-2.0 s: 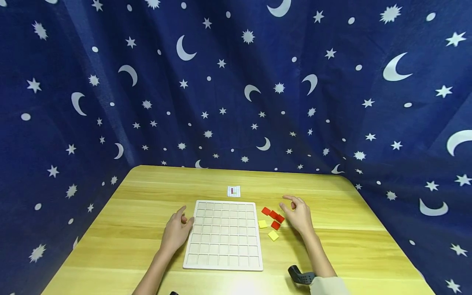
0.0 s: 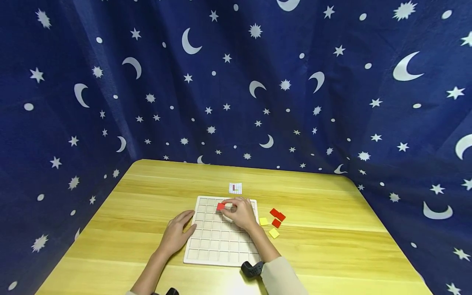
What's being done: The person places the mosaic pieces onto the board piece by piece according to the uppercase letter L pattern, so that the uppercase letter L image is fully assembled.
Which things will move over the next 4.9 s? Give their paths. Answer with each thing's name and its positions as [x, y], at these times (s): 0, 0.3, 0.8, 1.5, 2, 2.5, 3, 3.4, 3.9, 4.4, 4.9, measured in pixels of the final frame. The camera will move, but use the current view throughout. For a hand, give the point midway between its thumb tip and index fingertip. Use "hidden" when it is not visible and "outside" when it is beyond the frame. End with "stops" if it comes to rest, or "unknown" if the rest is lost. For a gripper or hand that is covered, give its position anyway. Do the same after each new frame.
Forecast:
red square tile: [274, 212] [274, 212] [274, 212] [274, 212] [274, 212] [274, 211] [275, 205] [242, 213] [218, 217] stops
right hand: [226, 209] [222, 211] [223, 210] [268, 207] [280, 214] [280, 215] [278, 208] [246, 215] [222, 219] [220, 219] [251, 213]

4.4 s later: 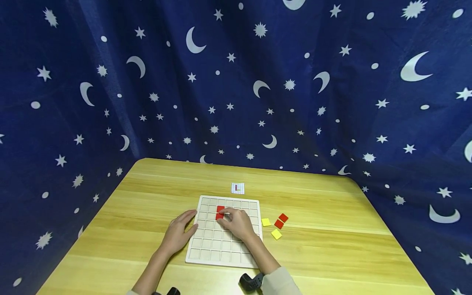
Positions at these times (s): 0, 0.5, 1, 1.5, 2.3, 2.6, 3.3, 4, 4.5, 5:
red square tile: [283, 217] [283, 217] [283, 217] [285, 215] [238, 223] [220, 225] stops
right hand: [222, 219] [254, 214] [291, 217] [291, 218] [243, 227] [226, 227] [223, 228] [266, 226] [287, 227] [288, 226]

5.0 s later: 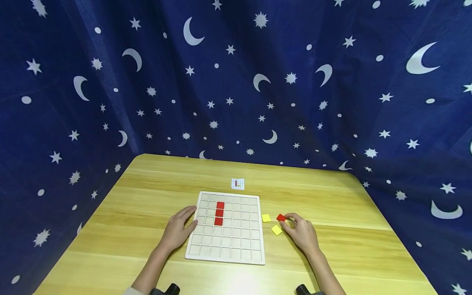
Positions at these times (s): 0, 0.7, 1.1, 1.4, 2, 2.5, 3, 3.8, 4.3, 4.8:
red square tile: [281, 218] [232, 228] [217, 230] stops
yellow square tile: [266, 218] [266, 218] [266, 218] [266, 218] [266, 218] [266, 218] [268, 213] [227, 232] stops
right hand: [289, 222] [239, 231] [223, 233] [223, 233] [264, 217] [271, 220] [273, 217] [232, 235] [231, 235] [258, 231]

